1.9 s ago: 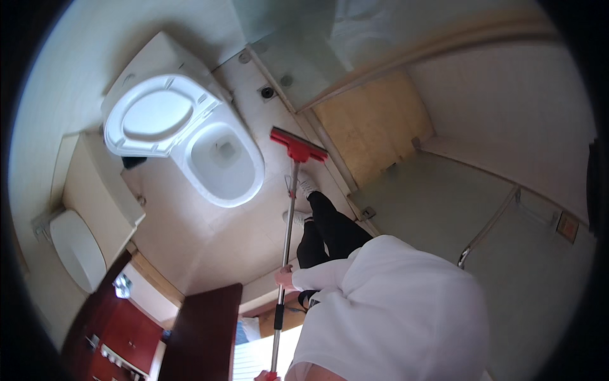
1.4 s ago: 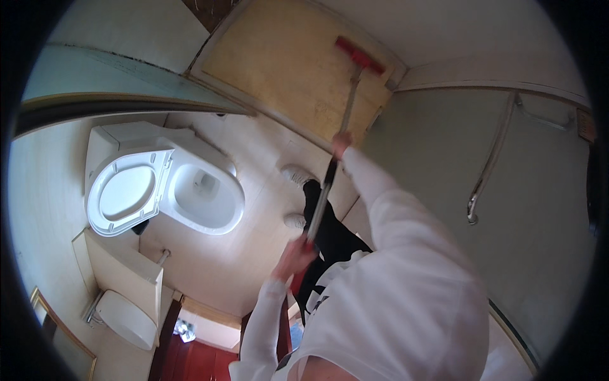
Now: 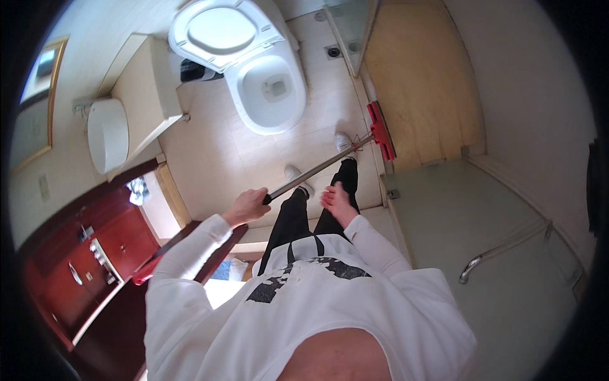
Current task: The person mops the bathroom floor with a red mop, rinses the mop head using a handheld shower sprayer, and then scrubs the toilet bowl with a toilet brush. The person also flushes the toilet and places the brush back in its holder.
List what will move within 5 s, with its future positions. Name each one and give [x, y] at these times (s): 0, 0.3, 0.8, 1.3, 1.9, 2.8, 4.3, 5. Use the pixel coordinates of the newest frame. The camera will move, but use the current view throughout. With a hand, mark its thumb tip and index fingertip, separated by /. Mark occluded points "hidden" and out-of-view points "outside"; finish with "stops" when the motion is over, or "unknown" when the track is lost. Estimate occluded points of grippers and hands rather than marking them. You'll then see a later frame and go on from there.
red sponge mop with metal handle: [303, 178] [276, 215] [201, 263] [184, 265] [184, 267] [188, 273] [130, 254] [124, 256]
left hand: [267, 207]/[262, 200] [228, 269]/[221, 271] [192, 314]/[191, 318] [204, 302]/[208, 311] [212, 296]/[214, 307] [207, 324]/[206, 328] [161, 265]/[163, 269] [146, 263]/[148, 267]
right hand: [339, 179]/[326, 187] [377, 160]/[370, 165] [335, 102]/[330, 113] [290, 102]/[292, 117] [273, 137]/[277, 156] [247, 135]/[250, 136] [126, 204]/[127, 199] [102, 219]/[104, 219]

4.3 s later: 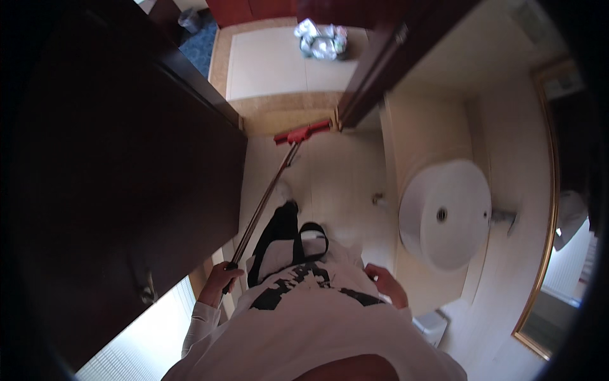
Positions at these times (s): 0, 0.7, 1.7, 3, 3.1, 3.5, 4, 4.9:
red sponge mop with metal handle: [262, 205] [240, 90] outside [421, 60] [418, 57] [419, 34] [419, 34] hidden
white toilet brush: hidden hidden hidden [311, 46] [312, 48] [315, 24] [333, 78] [303, 257]
left hand: [244, 274]/[236, 275] [222, 171]/[214, 173] [271, 6]/[270, 1] [316, 52]/[309, 57] [314, 52]/[310, 57] [308, 31]/[309, 30] [308, 37]/[306, 41] [393, 155]/[394, 159]
right hand: [362, 283]/[366, 278] [368, 168]/[363, 166] [292, 21]/[293, 21] [445, 72]/[443, 76] [441, 69]/[439, 73] [352, 46]/[349, 48] [310, 75]/[308, 77] [290, 231]/[288, 230]

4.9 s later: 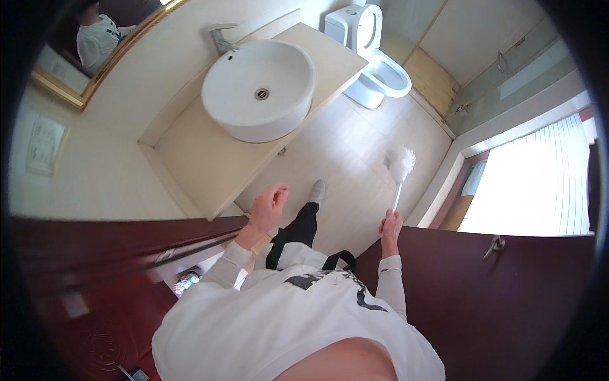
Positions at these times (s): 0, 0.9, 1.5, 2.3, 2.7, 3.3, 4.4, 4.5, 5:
white toilet brush: [399, 183] [400, 78] [376, 72] [372, 85] [382, 93] [378, 96] [378, 91] [383, 89] [388, 60]
left hand: [284, 190]/[284, 185] [300, 75]/[290, 63] [338, 27]/[334, 23] [351, 16]/[348, 19] [349, 16]/[346, 18] [349, 15]/[344, 15] [347, 16]/[343, 15] stops
right hand: [390, 209]/[389, 210] [410, 94]/[410, 88] [373, 76]/[374, 77] [380, 90]/[379, 90] [391, 99]/[390, 99] [391, 104]/[390, 104] [387, 99]/[385, 97] [388, 96]/[386, 95] [391, 74]/[392, 70]

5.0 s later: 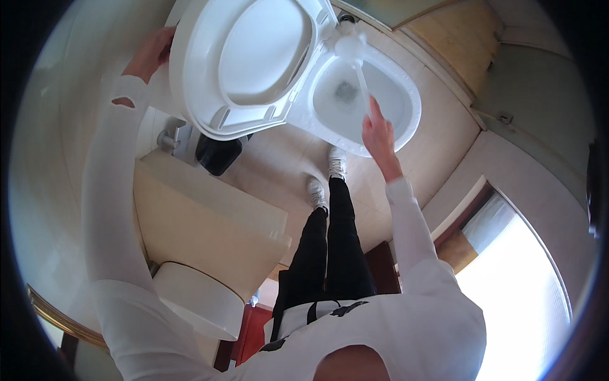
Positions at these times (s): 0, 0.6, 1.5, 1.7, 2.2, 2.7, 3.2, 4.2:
white toilet brush: [359, 70] [326, 175] [412, 171] [411, 112] [355, 103] [362, 89] [242, 83] [323, 111]
left hand: [179, 25]/[180, 38] [172, 11]/[180, 9] [162, 18]/[170, 17] [165, 20]/[174, 22] [162, 26]/[175, 29] [172, 31]/[174, 39] [166, 28]/[172, 34] [294, 289]/[302, 291]
right hand: [365, 125]/[368, 106] [327, 220]/[336, 201] [404, 212]/[414, 194] [411, 160]/[416, 138] [359, 125]/[359, 119] [366, 134]/[367, 119] [279, 185]/[287, 142] [336, 155]/[338, 134]

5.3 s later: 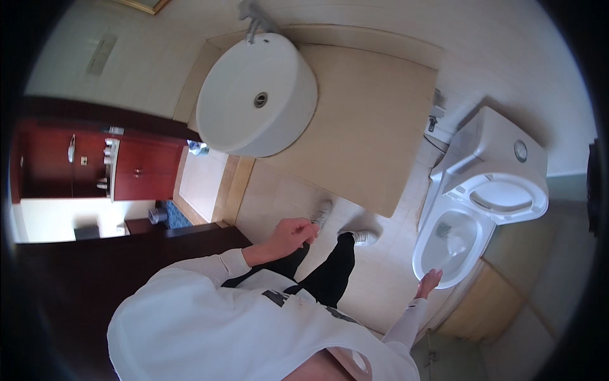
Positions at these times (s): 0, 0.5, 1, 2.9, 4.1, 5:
white toilet brush: [450, 255] [442, 271] [338, 156] [427, 260] [335, 182] [330, 210]
left hand: [317, 227]/[317, 235] [270, 213]/[273, 223] [236, 183]/[240, 193] [223, 253]/[223, 256] [263, 264]/[257, 257] [309, 300]/[305, 291]
right hand: [430, 270]/[436, 267] [421, 285]/[426, 282] [335, 204]/[346, 191] [414, 278]/[415, 279] [342, 200]/[342, 191] [343, 225]/[340, 217]

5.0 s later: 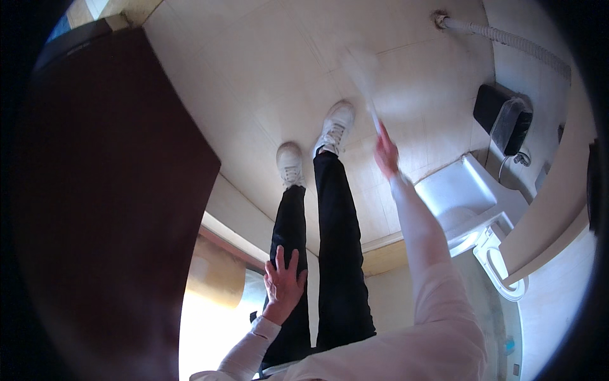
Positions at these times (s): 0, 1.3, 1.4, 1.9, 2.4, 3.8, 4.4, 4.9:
white toilet brush: [368, 93] [359, 200] [308, 184] [391, 201] [325, 190] [417, 236] [408, 231] [395, 230]
left hand: [304, 273]/[296, 252] [327, 299]/[322, 289] [327, 297]/[322, 287] [319, 295]/[315, 287] [313, 293]/[310, 286] [333, 299]/[335, 291] [354, 294]/[358, 286] [360, 292]/[362, 284]
right hand: [377, 137]/[380, 121] [366, 231]/[367, 222] [329, 213]/[327, 202] [388, 225]/[391, 217] [339, 213]/[339, 205] [401, 250]/[405, 245] [395, 241]/[399, 238] [383, 243]/[387, 238]

